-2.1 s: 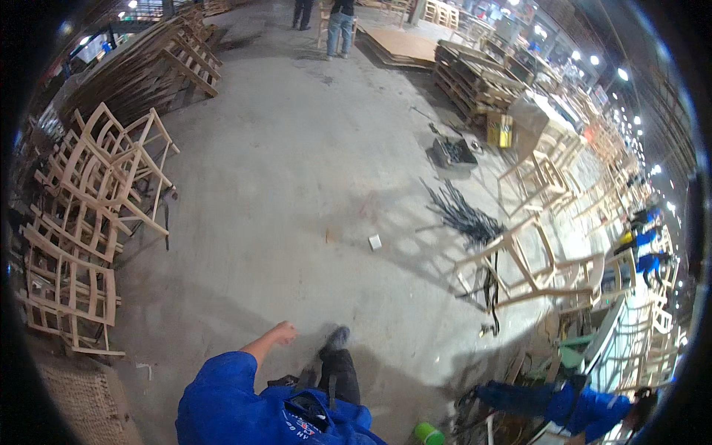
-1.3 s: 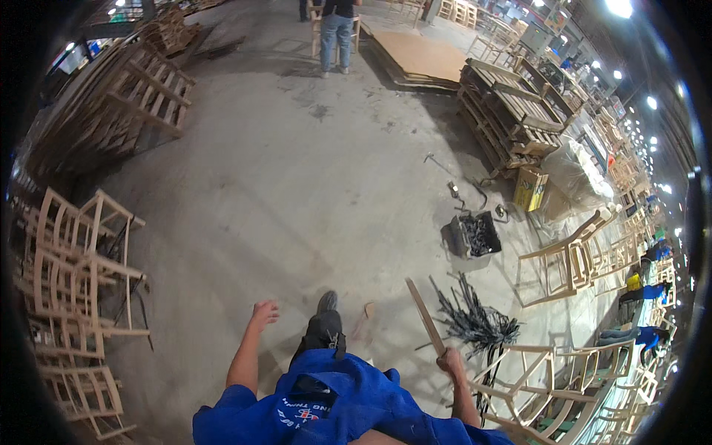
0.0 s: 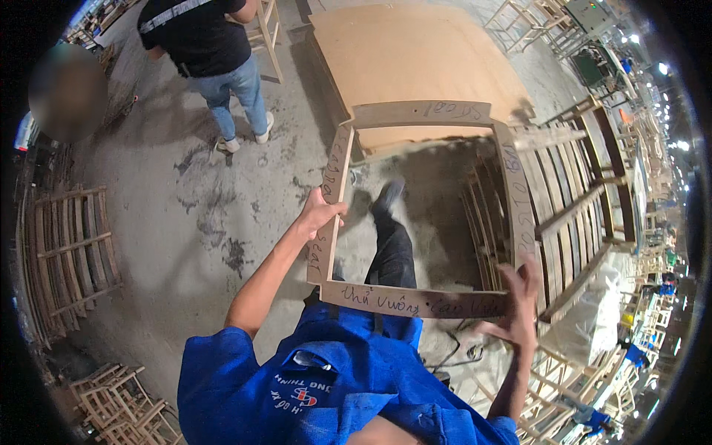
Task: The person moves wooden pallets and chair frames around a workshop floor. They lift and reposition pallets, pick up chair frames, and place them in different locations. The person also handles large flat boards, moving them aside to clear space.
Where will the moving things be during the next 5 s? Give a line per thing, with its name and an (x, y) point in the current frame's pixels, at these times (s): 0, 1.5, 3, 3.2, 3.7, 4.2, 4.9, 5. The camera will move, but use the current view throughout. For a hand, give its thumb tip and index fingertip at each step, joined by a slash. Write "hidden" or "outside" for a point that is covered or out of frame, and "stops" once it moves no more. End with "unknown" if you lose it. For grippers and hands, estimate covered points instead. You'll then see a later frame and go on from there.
square wooden seat template with handwriting: (425, 209) outside outside outside outside outside (246, 7) (247, 6)
left hand: (347, 209)/(342, 199) outside outside outside outside outside/(271, 1) (270, 7)/(287, 5) (270, 6)/(290, 3)
right hand: (488, 318)/(520, 268) outside outside outside (212, 9)/(210, 11) (216, 18)/(214, 19) (223, 24)/(207, 34) (224, 22)/(205, 34)

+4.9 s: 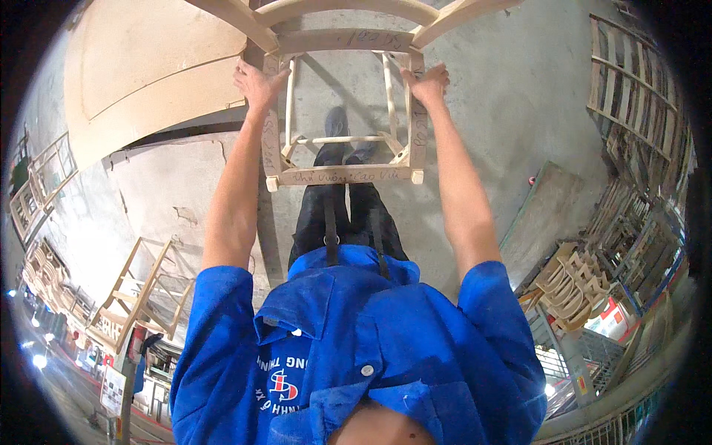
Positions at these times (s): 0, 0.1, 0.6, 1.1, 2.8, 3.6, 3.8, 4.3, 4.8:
square wooden seat template with handwriting: (345, 107) (342, 107) (339, 103) (323, 123) (154, 339) (103, 319) (100, 331) stops
unfinished wooden chair frame: (345, 72) (345, 72) (349, 66) (336, 40) (194, 347) (143, 345) (143, 345) (121, 383) (121, 383)
unfinished wooden chair frame: (136, 298) (136, 298) (136, 298) (136, 298) (136, 298) (136, 298) (136, 298) (136, 298) (210, 343)
left hand: (285, 71)/(246, 62) (285, 81)/(239, 71) (290, 83)/(276, 76) (270, 90)/(256, 90) (232, 333)/(238, 321) (168, 334)/(183, 328) (156, 331)/(169, 326) (207, 426)/(207, 420) (129, 414)/(134, 407)
right hand: (403, 72)/(441, 68) (399, 77)/(444, 71) (402, 88)/(409, 88) (409, 81)/(412, 79) (131, 320)/(126, 312) (105, 303)/(102, 298) (79, 297)/(69, 293) (111, 402)/(109, 386) (87, 331)/(77, 313)

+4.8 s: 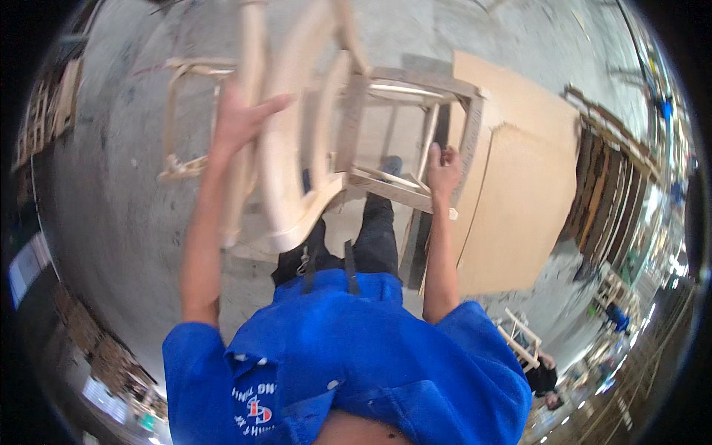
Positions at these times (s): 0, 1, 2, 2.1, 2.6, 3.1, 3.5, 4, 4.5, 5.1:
square wooden seat template with handwriting: (409, 139) (406, 149) (407, 133) (407, 133) (407, 133) (407, 133) (409, 151) (404, 152) (410, 154) (420, 145)
unfinished wooden chair frame: (350, 133) (361, 135) (328, 113) (310, 107) (309, 105) (334, 104) (333, 141) (325, 153) (326, 158) (371, 141)
unfinished wooden chair frame: (222, 122) (233, 135) (259, 127) (259, 126) (247, 131) (232, 126) (179, 138) (237, 141) (138, 121) (251, 121)
left hand: (290, 104)/(264, 80) (274, 102)/(251, 66) (252, 78)/(251, 66) (260, 74)/(257, 59) (247, 69)/(251, 60) (259, 71)/(257, 71) (252, 81)/(235, 79) (217, 105)/(202, 102) (215, 116)/(199, 107) (267, 68)/(248, 65)
right hand: (430, 150)/(446, 149) (463, 151)/(454, 158) (332, 129)/(352, 105) (265, 143)/(313, 99) (243, 154)/(298, 103) (287, 146)/(326, 105) (463, 146)/(466, 154) (463, 145)/(459, 156) (464, 149)/(462, 160) (454, 151)/(476, 153)

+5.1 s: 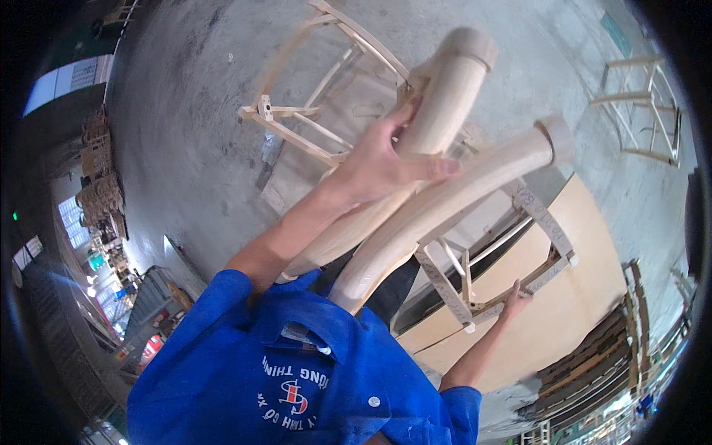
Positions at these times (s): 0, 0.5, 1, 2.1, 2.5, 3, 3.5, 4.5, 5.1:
square wooden seat template with handwriting: (495, 247) (497, 253) (496, 254) (500, 246) (496, 236) (401, 367) (305, 392) (328, 375) (337, 358)
unfinished wooden chair frame: (462, 222) (472, 230) (404, 265) stops
unfinished wooden chair frame: (367, 117) (374, 126) (371, 128) (342, 84) (329, 72) (359, 84) hidden hidden (312, 233)
left hand: (458, 174)/(425, 111) (465, 172)/(432, 103) (459, 195)/(414, 107) (444, 184)/(425, 94) (435, 171)/(416, 83) (442, 156)/(441, 95) (308, 387)/(332, 388) (353, 384)/(359, 387) (360, 371)/(364, 373)
right hand: (517, 281)/(531, 291) (508, 271)/(520, 271) (466, 267)/(474, 267) (525, 296)/(531, 300) (531, 296)/(536, 296) (387, 387)/(386, 390) (271, 362)/(272, 356) (305, 366)/(299, 362) (313, 349)/(307, 344)

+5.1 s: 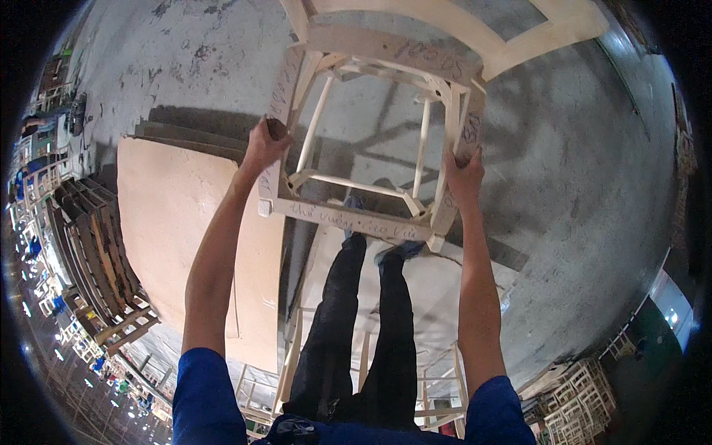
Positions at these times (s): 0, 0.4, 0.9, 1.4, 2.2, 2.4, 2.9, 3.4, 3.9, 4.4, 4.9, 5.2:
square wooden seat template with handwriting: (373, 136) (371, 141) (370, 144) (440, 169) (574, 317) (571, 305) (550, 293) (512, 297) (527, 302) (522, 288) (520, 296) (531, 314)
unfinished wooden chair frame: (384, 95) (384, 95) (386, 104) (485, 129) (548, 380) (544, 355) (513, 308) (471, 303) (489, 294) (470, 282) (464, 292) (483, 315)
left hand: (291, 137)/(276, 122) (301, 127)/(277, 99) (299, 123)/(296, 121) (367, 110)/(360, 102) (597, 341)/(595, 337) (573, 347)/(565, 351) (528, 336)/(517, 337) (488, 336)/(475, 338) (498, 340)/(487, 341) (493, 329)/(478, 335) (498, 331)/(488, 338) (504, 351)/(496, 360)
right hand: (449, 154)/(467, 149) (444, 154)/(470, 146) (432, 161)/(438, 156) (481, 212)/(484, 212) (506, 346)/(510, 326) (532, 305)/(533, 292) (553, 246)/(553, 239) (531, 253)/(531, 243) (541, 262)/(541, 255) (528, 241)/(530, 237) (533, 258)/(526, 239) (555, 285)/(551, 267)

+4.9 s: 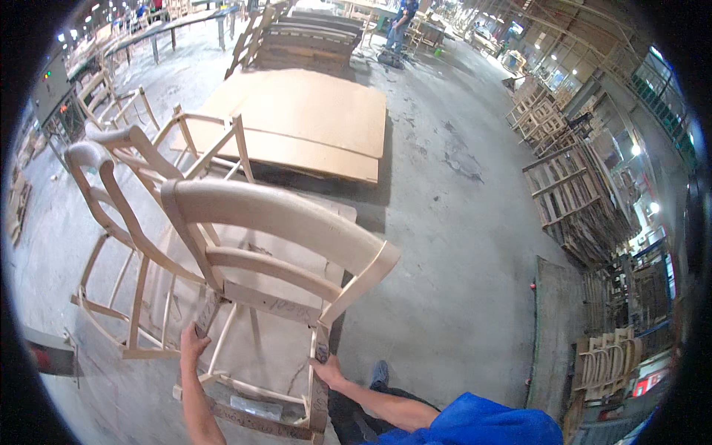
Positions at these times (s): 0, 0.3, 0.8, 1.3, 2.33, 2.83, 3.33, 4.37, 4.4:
square wooden seat template with handwriting: (256, 362) (253, 361) (351, 404) (493, 238) (492, 89) (471, 64) (462, 51) (444, 37) (443, 36)
unfinished wooden chair frame: (267, 295) (255, 302) (306, 308) (306, 308) hidden hidden hidden hidden hidden
left hand: (208, 341)/(197, 330) (189, 341)/(177, 331) (192, 425)/(179, 431) (459, 254)/(452, 259) (477, 83)/(473, 82) (459, 58)/(456, 58) (452, 46)/(449, 45) (438, 33)/(434, 32) (437, 32)/(434, 31)
right hand: (308, 360)/(319, 357) (307, 368)/(318, 366) (437, 373)/(426, 361) (513, 237)/(514, 230) (510, 99)/(510, 103) (486, 72)/(486, 74) (474, 58)/(474, 60) (455, 42)/(455, 43) (454, 41)/(454, 43)

